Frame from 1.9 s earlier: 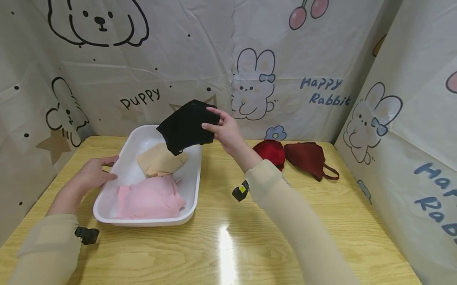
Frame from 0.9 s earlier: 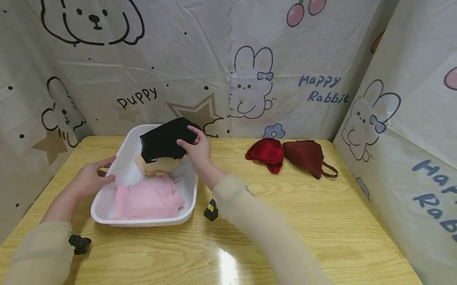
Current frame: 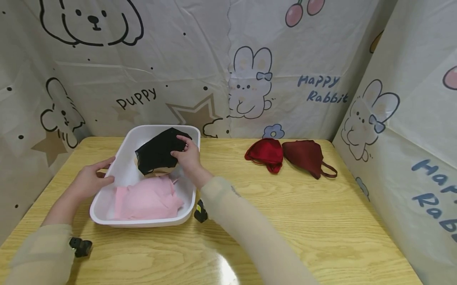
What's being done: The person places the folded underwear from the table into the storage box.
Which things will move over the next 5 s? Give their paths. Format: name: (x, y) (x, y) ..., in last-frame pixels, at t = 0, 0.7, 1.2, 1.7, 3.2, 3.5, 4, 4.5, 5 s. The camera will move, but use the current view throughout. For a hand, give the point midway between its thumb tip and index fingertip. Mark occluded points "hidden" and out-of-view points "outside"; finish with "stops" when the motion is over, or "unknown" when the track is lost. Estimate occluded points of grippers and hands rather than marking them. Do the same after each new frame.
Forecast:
right hand: (175, 145) (173, 150) (172, 150) (174, 146) (190, 129) (203, 131) (228, 132) (261, 136) (283, 144)

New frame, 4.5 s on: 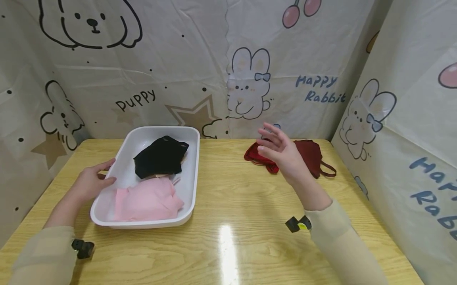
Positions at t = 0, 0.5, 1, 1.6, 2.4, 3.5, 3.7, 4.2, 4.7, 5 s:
right hand: (260, 136) (281, 144) (285, 152) (278, 156) (272, 148) (266, 144) (266, 144) (266, 146) (269, 145) (271, 143)

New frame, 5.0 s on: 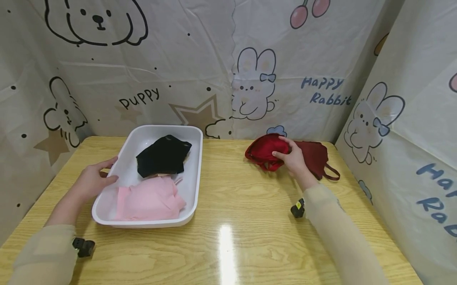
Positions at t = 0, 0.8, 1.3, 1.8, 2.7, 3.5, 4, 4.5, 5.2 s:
bright red satin bra: (268, 150) (266, 142) (264, 137) (257, 135) (217, 155) (176, 177) (158, 179) (150, 188) (146, 197)
right hand: (274, 144) (274, 136) (273, 130) (268, 128) (232, 147) (192, 167) (175, 170) (164, 177) (154, 185)

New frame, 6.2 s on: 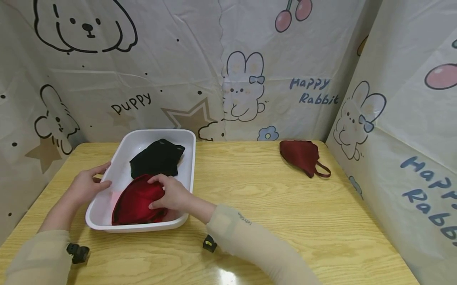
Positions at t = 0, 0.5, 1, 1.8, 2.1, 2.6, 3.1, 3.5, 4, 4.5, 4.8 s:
right hand: (152, 193) (155, 186) (162, 175) (191, 162) (206, 155) (237, 147) (269, 139) (290, 133) (304, 134) (310, 136) (311, 137)

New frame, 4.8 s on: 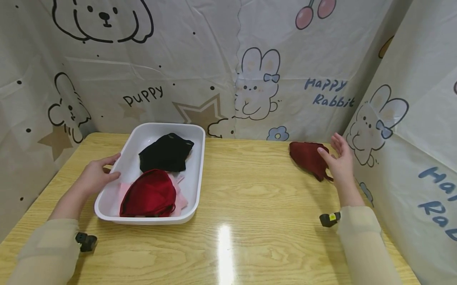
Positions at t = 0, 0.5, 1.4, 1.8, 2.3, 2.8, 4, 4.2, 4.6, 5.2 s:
maroon folded bra: (308, 158) (308, 158) (310, 158) (309, 158) (303, 158) (298, 161) stops
right hand: (324, 140) (322, 145) (320, 149) (318, 150) (313, 151) (311, 155) (301, 149) (300, 149) (303, 150) (302, 155)

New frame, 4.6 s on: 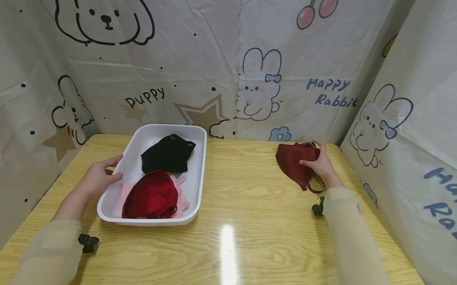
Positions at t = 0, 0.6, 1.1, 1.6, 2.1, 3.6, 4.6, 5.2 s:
maroon folded bra: (297, 162) (297, 162) (298, 159) (302, 154) (301, 146) (267, 131) (220, 126) (196, 127)
right hand: (305, 150) (304, 155) (304, 151) (306, 145) (308, 139) (279, 123) (233, 116) (210, 116)

